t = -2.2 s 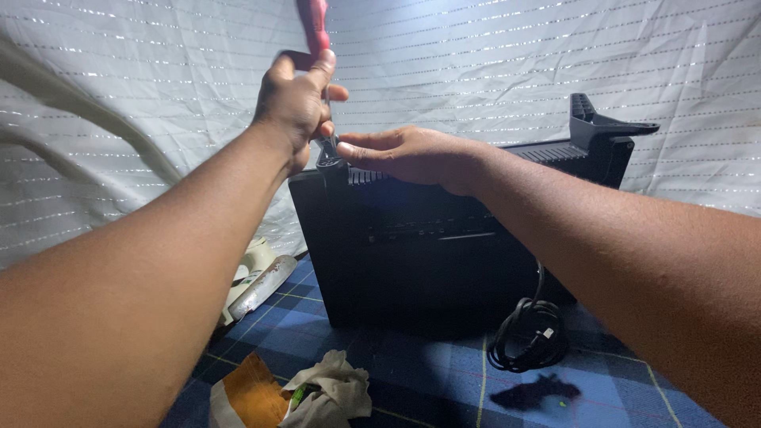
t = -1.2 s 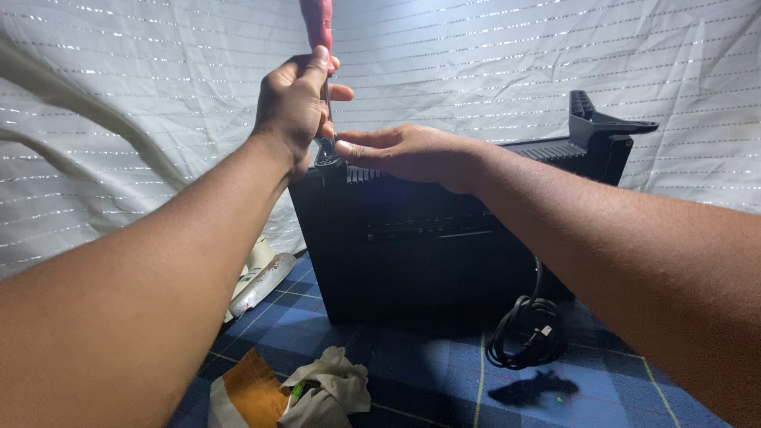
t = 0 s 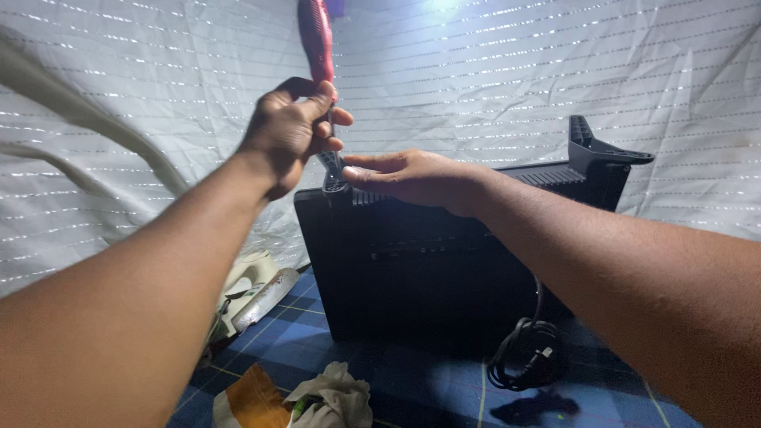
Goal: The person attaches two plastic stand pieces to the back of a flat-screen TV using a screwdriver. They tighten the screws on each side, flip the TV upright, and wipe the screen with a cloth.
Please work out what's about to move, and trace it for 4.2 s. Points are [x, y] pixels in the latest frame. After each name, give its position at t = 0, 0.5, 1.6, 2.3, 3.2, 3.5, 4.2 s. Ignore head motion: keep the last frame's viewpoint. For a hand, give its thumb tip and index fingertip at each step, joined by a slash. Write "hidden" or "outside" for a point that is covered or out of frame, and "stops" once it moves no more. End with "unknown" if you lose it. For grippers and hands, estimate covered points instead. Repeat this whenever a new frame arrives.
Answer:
red-handled screwdriver: [325, 78] [223, 92] hidden hidden [290, 242] [319, 258] [340, 280]
black flat-screen TV with stand legs: [447, 260] [447, 260] [454, 264] [459, 261] [487, 295] [500, 309] [511, 306]
left hand: [328, 81]/[335, 97] [235, 93]/[255, 115] [294, 199]/[298, 220] [293, 204]/[295, 223] [330, 241]/[324, 250] [345, 251]/[346, 258] [359, 274]/[362, 281]
right hand: [351, 178]/[351, 162] [345, 184]/[345, 164] [378, 190]/[376, 171] [602, 144]/[694, 142] [620, 252]/[635, 259] [638, 261]/[676, 257] [640, 293]/[699, 290]

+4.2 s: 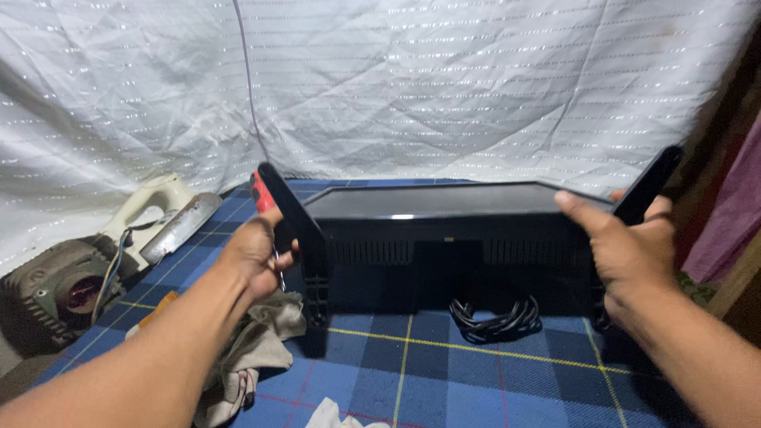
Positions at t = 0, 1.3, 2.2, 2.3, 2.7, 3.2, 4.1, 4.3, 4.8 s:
red-handled screwdriver: [268, 214] [250, 248] [311, 338] [301, 340] [301, 342] [297, 341] [307, 339] [309, 342] [308, 345]
left hand: [289, 206]/[294, 212] [249, 233]/[260, 248] [266, 329]/[311, 322] [281, 339]/[301, 334] [283, 336]/[314, 374] [281, 329]/[313, 349] [291, 334]/[326, 335] [300, 339]/[316, 364] [292, 342]/[323, 366]
right hand: [568, 203]/[617, 197] [513, 259]/[547, 241] [347, 278]/[326, 289] [339, 279]/[318, 292] [337, 281]/[320, 288] [338, 276]/[324, 284] [334, 273]/[327, 286] [338, 277]/[329, 291] [336, 281]/[326, 294]

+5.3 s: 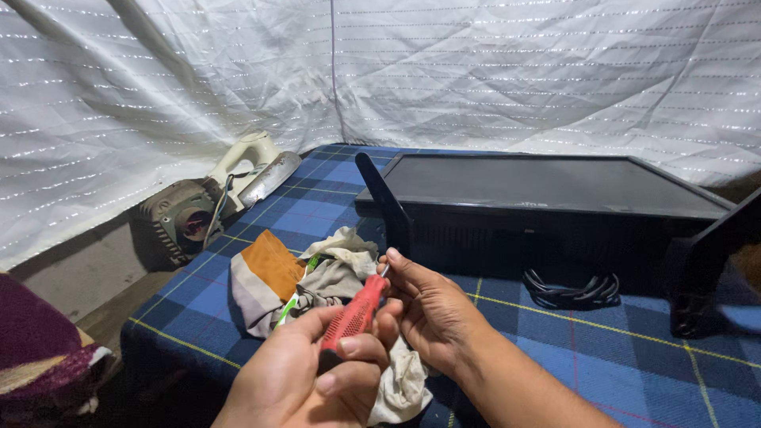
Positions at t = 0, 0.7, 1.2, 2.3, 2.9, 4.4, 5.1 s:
red-handled screwdriver: [361, 310] [371, 313] [368, 310] [366, 309] [370, 312] [415, 229] [397, 218]
black flat-screen TV with stand legs: [531, 202] [531, 202] [531, 202] [531, 202] [531, 202] [505, 202] [489, 202]
left hand: [358, 297]/[395, 303] [374, 311]/[383, 332] [361, 297]/[381, 317] [353, 291]/[382, 297] [366, 290]/[383, 304] [454, 195]/[436, 232] [437, 193]/[419, 223]
right hand: [397, 251]/[387, 267] [397, 253]/[385, 268] [397, 256]/[386, 268] [399, 263]/[388, 271] [396, 256]/[383, 267] [630, 205]/[741, 280] [614, 223]/[659, 248]

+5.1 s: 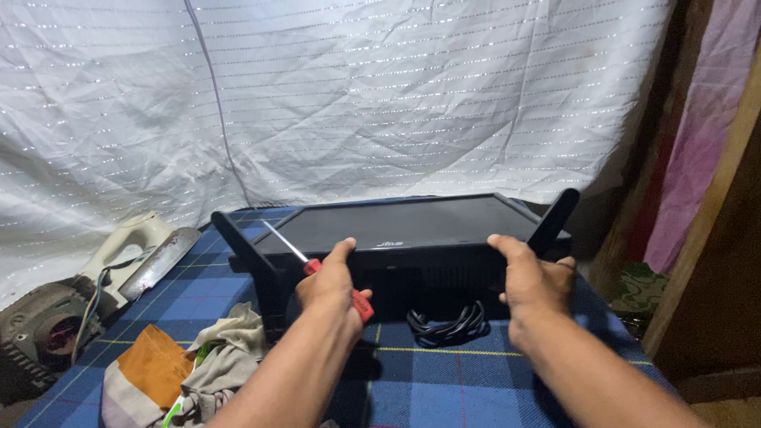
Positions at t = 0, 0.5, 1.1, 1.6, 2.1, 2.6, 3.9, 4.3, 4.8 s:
red-handled screwdriver: [316, 270] [254, 275] [273, 302] [440, 370] [455, 374] [459, 369] [465, 353] [454, 345] [467, 350]
black flat-screen TV with stand legs: [392, 240] [341, 243] [337, 246] [348, 245] stops
left hand: [349, 240]/[340, 270] [291, 243]/[281, 271] [296, 272]/[299, 292] [451, 334]/[473, 368] [454, 329]/[476, 349] [453, 324]/[474, 338] [458, 310]/[488, 323] [441, 311]/[475, 334] [452, 317]/[488, 326]
right hand: [495, 240]/[535, 254] [429, 246]/[500, 267] [470, 248]/[454, 248] [454, 279]/[447, 278] [453, 294]/[462, 278] [454, 294]/[461, 280] [452, 287]/[455, 276] [455, 288]/[464, 278] [459, 285]/[461, 275]

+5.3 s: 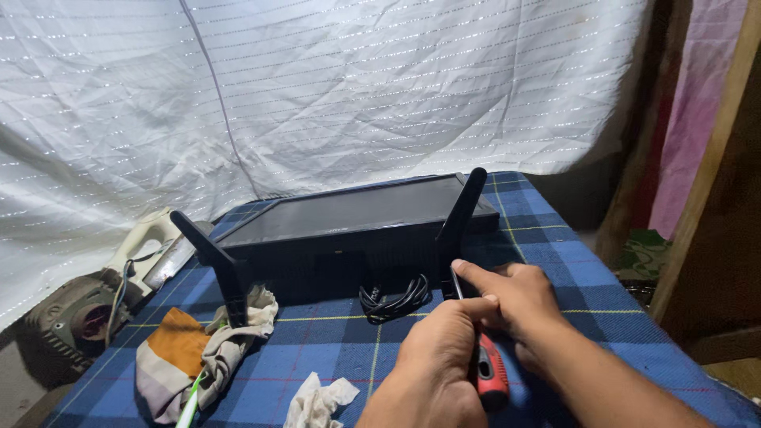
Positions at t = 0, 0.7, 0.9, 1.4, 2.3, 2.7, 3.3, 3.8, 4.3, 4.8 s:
red-handled screwdriver: [483, 345] [463, 334] [458, 332] [473, 337] [463, 334] [471, 321] [470, 335] [463, 329] [460, 341] [465, 344]
left hand: [491, 296]/[491, 312] [447, 308]/[475, 312] [491, 325]/[488, 350] [474, 309]/[477, 328] [469, 300]/[458, 330] [456, 295]/[490, 317] [458, 301]/[479, 323] [449, 308]/[483, 315] [440, 302]/[483, 319] [454, 288]/[478, 314]
right hand: [461, 269]/[476, 284] [453, 272]/[455, 290] [450, 276]/[450, 290] [455, 271]/[454, 284] [448, 272]/[451, 283] [448, 265]/[452, 280] [456, 272]/[456, 284] [448, 270]/[439, 283] [457, 275]/[453, 288] [459, 274]/[453, 283]

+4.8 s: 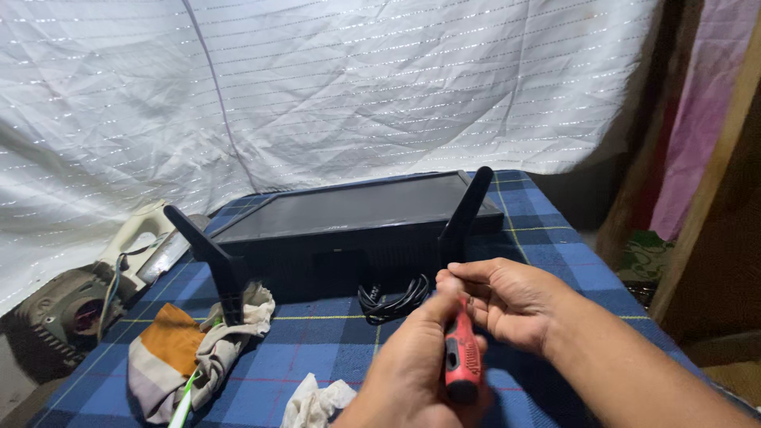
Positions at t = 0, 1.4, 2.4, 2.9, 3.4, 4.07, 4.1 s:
left hand: [450, 280]/[473, 307] [447, 305]/[484, 307] [448, 284]/[471, 321] [463, 293]/[467, 311] [468, 293]/[469, 308] [464, 289]/[477, 310] [458, 281]/[477, 309]
right hand: [455, 267]/[450, 277] [447, 263]/[432, 271] [451, 267]/[444, 273] stops

